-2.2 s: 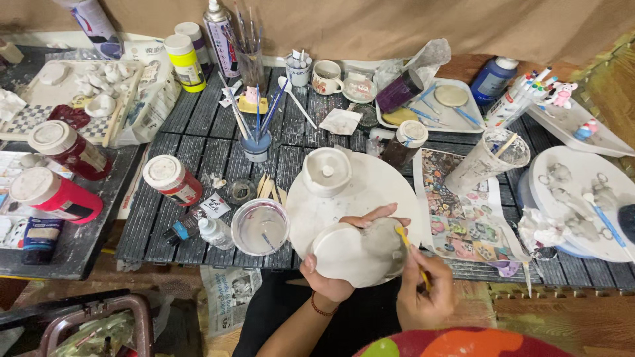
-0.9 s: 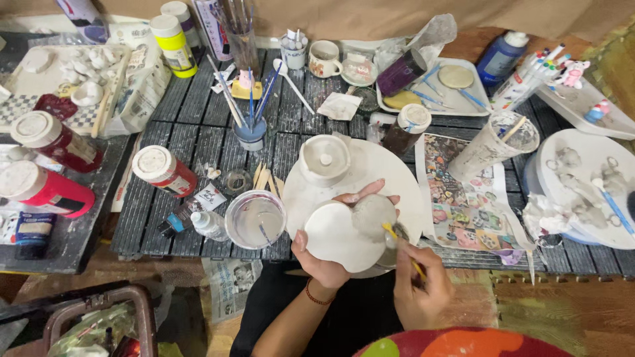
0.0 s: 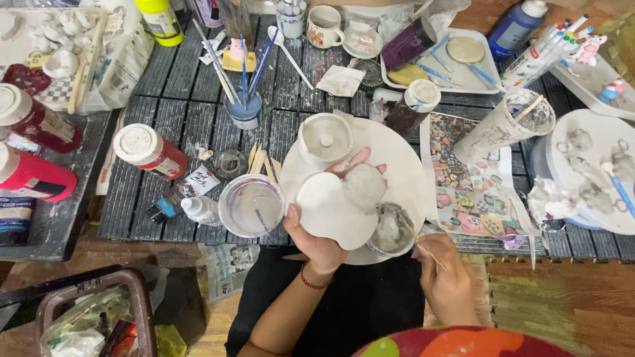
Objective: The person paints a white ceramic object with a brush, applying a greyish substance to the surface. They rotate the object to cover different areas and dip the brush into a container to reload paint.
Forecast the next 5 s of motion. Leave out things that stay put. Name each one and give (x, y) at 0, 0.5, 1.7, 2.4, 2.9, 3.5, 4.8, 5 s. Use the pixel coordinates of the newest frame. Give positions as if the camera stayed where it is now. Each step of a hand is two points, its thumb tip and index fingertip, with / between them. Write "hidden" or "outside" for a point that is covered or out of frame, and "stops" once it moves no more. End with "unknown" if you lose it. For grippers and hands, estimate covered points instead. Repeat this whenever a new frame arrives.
white ceramic piece with blue inside: (340, 204) (348, 205) (350, 230) (356, 230) stops
yellow brush tool: (423, 244) (417, 245) (466, 248) (464, 251) (454, 242) (488, 246) (482, 260) (476, 271)
left hand: (288, 200)/(346, 157) (297, 198)/(355, 161) (283, 208)/(355, 186) (292, 203)/(368, 192) (296, 198)/(373, 192) stops
right hand: (419, 246)/(424, 243) (410, 242)/(412, 238) (468, 249)/(482, 251) (467, 251)/(477, 250) (456, 238)/(466, 241) (489, 239)/(502, 242) (483, 259)/(499, 260) (482, 274)/(491, 265)

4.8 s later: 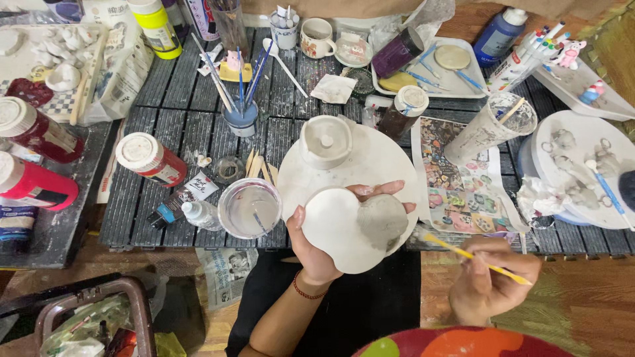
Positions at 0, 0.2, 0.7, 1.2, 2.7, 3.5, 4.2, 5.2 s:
white ceramic piece with blue inside: (354, 228) (357, 230) (361, 240) (363, 242) (368, 232) (361, 219) (341, 215) (327, 224)
yellow brush tool: (476, 259) (470, 269) (439, 258) (437, 258) (464, 253) (487, 248) (458, 231) (488, 252)
left hand: (296, 201)/(367, 192) (298, 201)/(370, 192) (304, 240)/(375, 211) (314, 249)/(380, 217) (317, 221)/(383, 197) (307, 209)/(372, 180) (283, 203)/(348, 171) (261, 216)/(330, 184)
right hand: (477, 258)/(493, 259) (476, 272)/(484, 263) (411, 242)/(422, 238) (404, 241)/(418, 234) (439, 242)/(445, 239) (462, 232)/(477, 240) (442, 216)/(445, 212) (492, 241)/(481, 231)

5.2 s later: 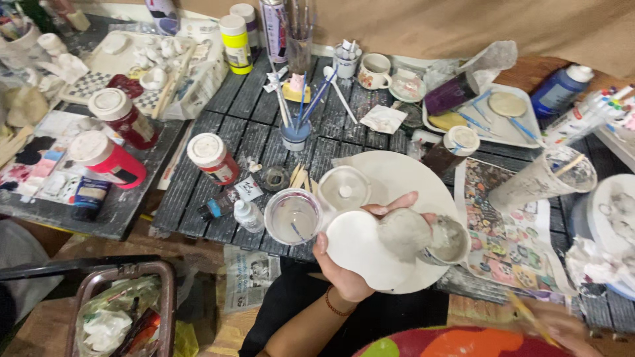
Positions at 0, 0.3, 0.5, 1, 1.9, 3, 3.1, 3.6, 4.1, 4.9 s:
white ceramic piece with blue inside: (377, 245) (376, 247) (377, 248) (375, 245) (384, 246) (386, 245) (388, 246) (391, 248) (391, 250) (393, 244)
yellow brush tool: (531, 317) (455, 282) (450, 275) (452, 286) (452, 276) (482, 282) (460, 279) (462, 268) (481, 273) (506, 281)
left hand: (317, 226)/(386, 209) (318, 231)/(383, 209) (319, 230)/(384, 210) (319, 229)/(380, 208) (328, 226)/(391, 212) (332, 216)/(399, 210) (334, 217)/(403, 211) (334, 214)/(404, 214) (340, 214)/(410, 219) (340, 211)/(407, 203)
right hand: (537, 306)/(524, 292) (458, 281)/(468, 280) (452, 270)/(467, 276) (449, 278)/(468, 286) (458, 277)/(475, 283) (479, 277)/(496, 285) (464, 278)/(482, 282) (466, 270)/(480, 274) (482, 272)/(497, 279) (523, 279)/(521, 289)

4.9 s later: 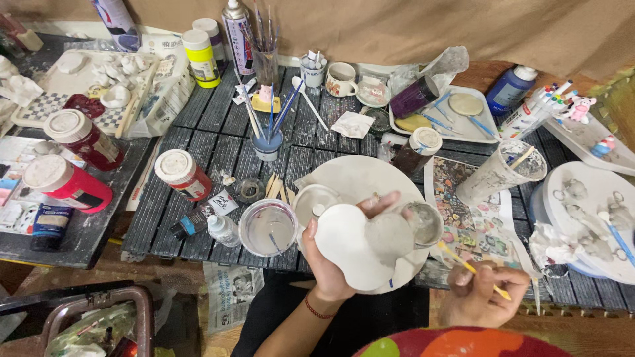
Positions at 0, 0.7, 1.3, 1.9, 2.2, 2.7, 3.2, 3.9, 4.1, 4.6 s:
white ceramic piece with blue inside: (363, 245) (365, 252) (417, 241) (395, 240) (390, 237) (366, 227) (378, 235) (385, 247) stops
yellow brush tool: (473, 271) (425, 277) (461, 280) (481, 273) (499, 247) (446, 227) (478, 254) (413, 243) hidden hidden
left hand: (310, 217)/(373, 204) (319, 223)/(367, 205) (390, 245)/(377, 196) (365, 230)/(412, 221) (361, 225)/(400, 207) (341, 220)/(379, 194) (327, 208)/(399, 205) (345, 238)/(389, 214) (346, 240)/(392, 220) (349, 212)/(400, 216)
right hand: (487, 267)/(487, 276) (363, 290)/(427, 265) (414, 257)/(478, 251) (481, 298)/(459, 273) (517, 248)/(504, 242) (455, 227)/(455, 225) (497, 257)/(490, 255) (365, 249)/(417, 200) (367, 254)/(401, 208) (387, 275)/(425, 211)

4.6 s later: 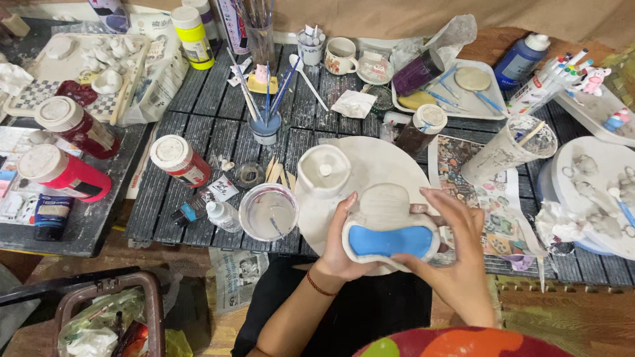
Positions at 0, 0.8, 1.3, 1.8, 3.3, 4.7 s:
white ceramic piece with blue inside: (389, 230) (355, 272) (343, 300) (346, 291) (358, 299) (360, 309)
yellow brush tool: hidden hidden (400, 306) hidden (427, 233) (435, 243)
left hand: (349, 195)/(402, 198) (327, 265)/(366, 245) (320, 315)/(339, 278) (333, 305)/(341, 286) (338, 293)/(353, 288) (354, 319)/(358, 294)
right hand: (388, 259)/(428, 193) (380, 298)/(405, 253) (383, 287)/(370, 269) (398, 287)/(394, 268) (420, 229)/(424, 227) (445, 235)/(442, 241)

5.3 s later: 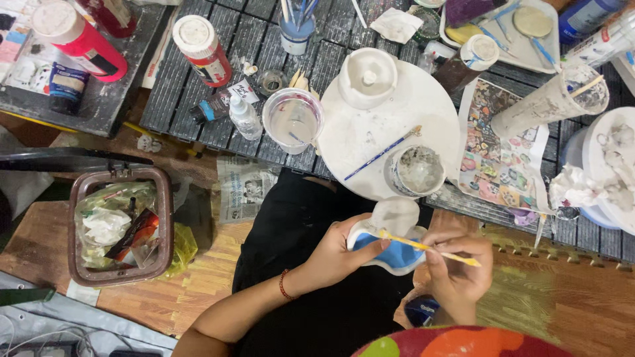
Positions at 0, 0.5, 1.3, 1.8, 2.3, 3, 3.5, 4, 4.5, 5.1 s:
yellow brush tool: (429, 249) (421, 247) (423, 266) (426, 261) (419, 259) (431, 262) (419, 259) (425, 259) (432, 258) (433, 271)
left hand: (387, 247)/(392, 226) (390, 248)/(393, 225) (383, 249)/(390, 211) (388, 256)/(392, 230) (390, 254)/(391, 226) (387, 249)/(391, 222) stops
right hand: (428, 248)/(448, 244) (419, 249)/(439, 245) (423, 272)/(449, 269) (426, 262)/(448, 265) (422, 263)/(446, 263) (429, 263)/(454, 265) (423, 260)/(444, 261) (427, 257)/(449, 259) (432, 255)/(452, 260) (432, 269)/(456, 273)

